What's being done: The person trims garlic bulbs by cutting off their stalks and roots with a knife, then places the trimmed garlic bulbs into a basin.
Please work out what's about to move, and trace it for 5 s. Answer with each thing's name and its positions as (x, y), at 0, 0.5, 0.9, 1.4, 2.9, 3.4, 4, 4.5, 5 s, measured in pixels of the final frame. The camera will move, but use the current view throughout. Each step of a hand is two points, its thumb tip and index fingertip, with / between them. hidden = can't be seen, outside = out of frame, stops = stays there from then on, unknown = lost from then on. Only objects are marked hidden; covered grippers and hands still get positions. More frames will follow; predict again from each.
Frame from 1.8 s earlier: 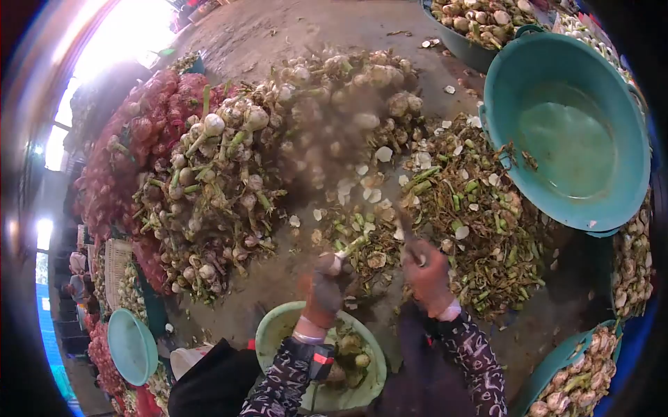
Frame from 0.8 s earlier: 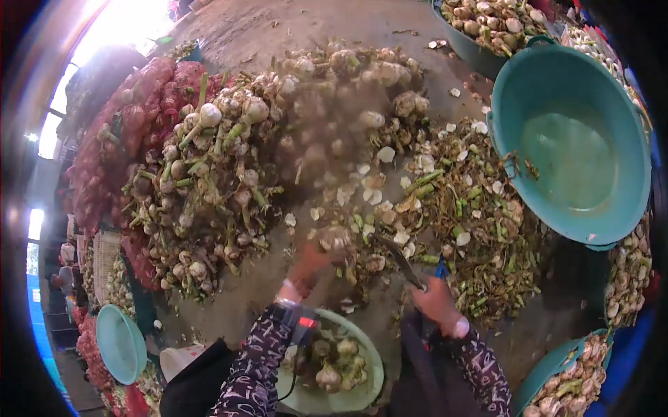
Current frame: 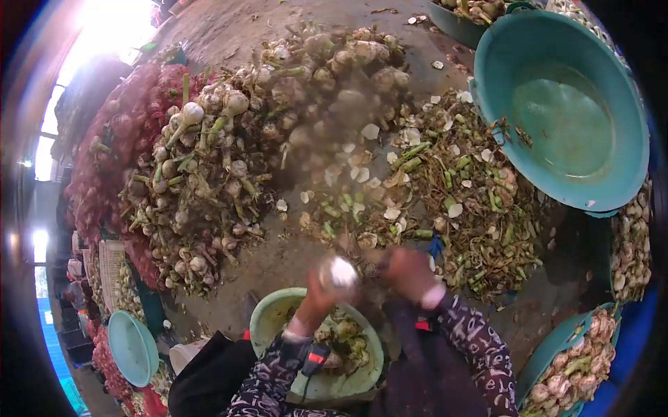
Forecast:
knife: (374, 261) (397, 240) (366, 252) (395, 260) (353, 254) (330, 280) (385, 241) (394, 252) (399, 241)
garlic bulb: (339, 274) (315, 246) (319, 264) hidden hidden hidden hidden hidden hidden
garlic bulb: hidden hidden hidden hidden (277, 236) (323, 270) (307, 264) (322, 342) hidden
left hand: (353, 291)/(346, 265) (318, 247)/(320, 233) (302, 254)/(320, 244) (303, 152)/(285, 144) (285, 243)/(278, 225) (331, 285)/(330, 268) (307, 261)/(311, 254) (321, 314)/(327, 278) (326, 187)/(317, 165)
right hand: (388, 270)/(391, 257) (400, 260)/(406, 253) (367, 261)/(373, 251) (405, 282)/(419, 280) (362, 269)/(366, 254) (351, 288)/(356, 271) (396, 263)/(403, 259) (398, 282)/(405, 276) (404, 262)/(411, 251)

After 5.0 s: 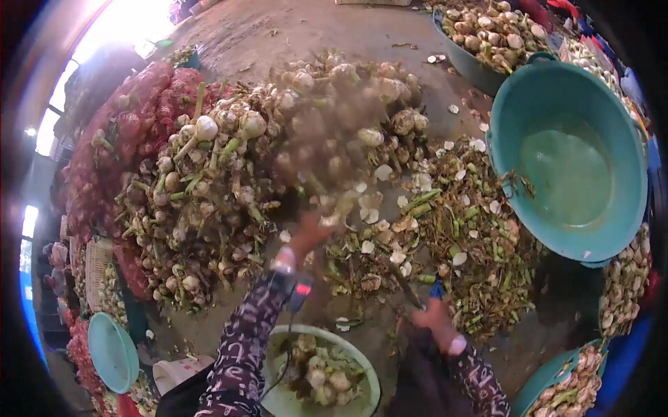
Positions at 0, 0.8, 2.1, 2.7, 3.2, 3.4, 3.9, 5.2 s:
knife: (405, 287) (376, 294) (407, 298) (384, 299) (358, 316) (352, 318) (296, 365) (357, 297)
garlic bulb: (328, 219) (349, 303) hidden hidden hidden hidden hidden hidden
garlic bulb: hidden hidden hidden (339, 297) (332, 327) (312, 327) (303, 329) hidden
left hand: (337, 227)/(329, 203) (352, 317)/(344, 286) (337, 202)/(317, 198) (353, 302)/(352, 289) (340, 351)/(334, 309) (320, 348)/(317, 314) (316, 355)/(307, 323) (247, 277)/(237, 274)
right hand: (409, 307)/(416, 296) (384, 316)/(387, 307) (414, 316)/(421, 314) (383, 306)/(388, 295) (369, 345)/(372, 331) (356, 346)/(368, 325) (327, 377)/(339, 366) (372, 317)/(382, 309)

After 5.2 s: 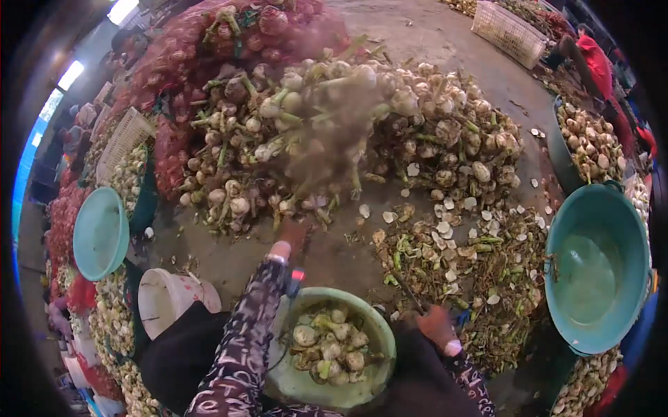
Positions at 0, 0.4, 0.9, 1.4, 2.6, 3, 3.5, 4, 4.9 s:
knife: (410, 294) (391, 283) (448, 292) (447, 276) (395, 282) (441, 263) (436, 308) (411, 313) (451, 280)
garlic bulb: hidden (375, 265) (393, 318) (376, 274) hidden hidden hidden hidden hidden
garlic bulb: hidden hidden hidden hidden (382, 277) (433, 302) (425, 297) (404, 301) hidden
left hand: (310, 229)/(299, 221) (379, 272)/(382, 257) (397, 341)/(401, 318) (369, 271)/(380, 269) (376, 299)/(379, 282) (409, 301)/(417, 275) (420, 308)/(425, 288) (409, 320)/(410, 297) (342, 257)/(337, 245)
right hand: (416, 315)/(425, 312) (403, 302)/(411, 292) (434, 296)/(445, 296) (427, 293)/(434, 277) (400, 293)/(407, 282) (426, 290)/(420, 282) (446, 318)/(451, 312) (423, 325)/(435, 315) (440, 297)/(437, 296)

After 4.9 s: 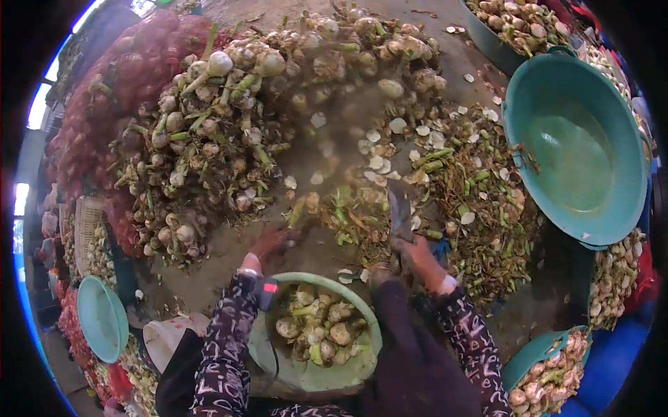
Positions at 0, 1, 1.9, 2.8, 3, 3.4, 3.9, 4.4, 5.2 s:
knife: (399, 217) (364, 237) (386, 232) (299, 262) (313, 265) (388, 228) (354, 248) (365, 247) (307, 262)
garlic bulb: (284, 236) (332, 257) hidden hidden hidden hidden hidden hidden hidden
garlic bulb: hidden hidden hidden (295, 247) (303, 252) (301, 248) (293, 264) hidden hidden
left hand: (288, 237)/(281, 227) (339, 262)/(332, 242) (259, 222)/(250, 217) (312, 267)/(309, 246) (310, 264)/(306, 247) (300, 258)/(308, 241) (286, 267)/(311, 254) (274, 179)/(251, 176) (309, 265)/(302, 249)
right hand: (392, 241)/(392, 240) (372, 264)/(375, 252) (396, 255)/(404, 250) (327, 273)/(339, 262) (337, 271)/(346, 258) (393, 246)/(406, 243) (361, 261)/(374, 250) (382, 268)/(391, 261) (330, 271)/(341, 262)

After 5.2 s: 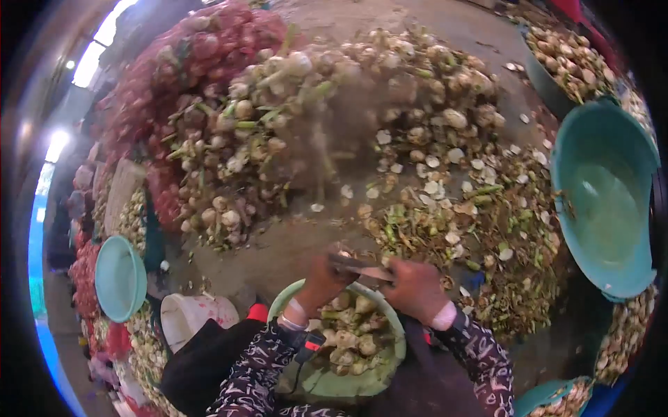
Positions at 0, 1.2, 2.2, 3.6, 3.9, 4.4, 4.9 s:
knife: (361, 268) (377, 264) (406, 249) (406, 267) (399, 261) (413, 248) (423, 247)
garlic bulb: hidden (293, 260) (385, 262) hidden hidden hidden hidden
garlic bulb: hidden hidden hidden hidden (336, 227) (357, 276) (344, 254)
left hand: (359, 272)/(354, 255) (291, 257)/(299, 249) (387, 277)/(381, 248) (296, 151)/(279, 136) (345, 236)/(343, 216) (366, 281)/(365, 259) (338, 249)/(351, 256)
right hand: (382, 280)/(393, 273) (381, 280)/(392, 272) (407, 275)/(412, 272) (407, 284)/(422, 274) (396, 273)/(407, 261) (406, 269)/(416, 261) (417, 261)/(419, 251)

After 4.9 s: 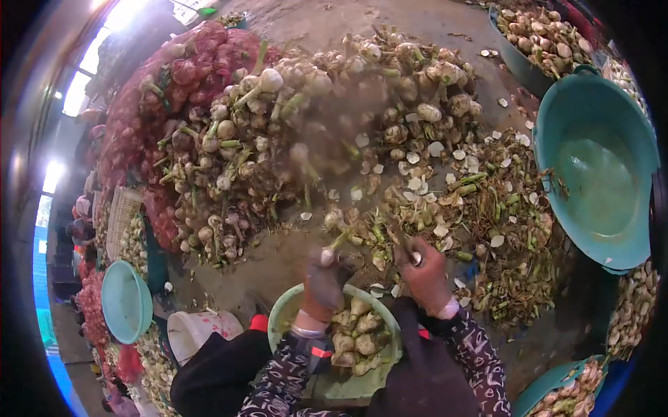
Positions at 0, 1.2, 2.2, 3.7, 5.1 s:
knife: (403, 242) (362, 272) (423, 216) (358, 267) (404, 268)
garlic bulb: (333, 219) (352, 257) (344, 263) hidden hidden
garlic bulb: hidden hidden hidden (353, 250) (354, 321)
left hand: (320, 252)/(335, 258) (366, 275)/(360, 253) (329, 249)/(346, 242) (362, 273)/(364, 260) (349, 325)/(367, 300)
right hand: (398, 257)/(400, 246) (384, 285)/(394, 270) (411, 238)/(415, 233) (383, 282)/(394, 268) (407, 287)/(413, 290)

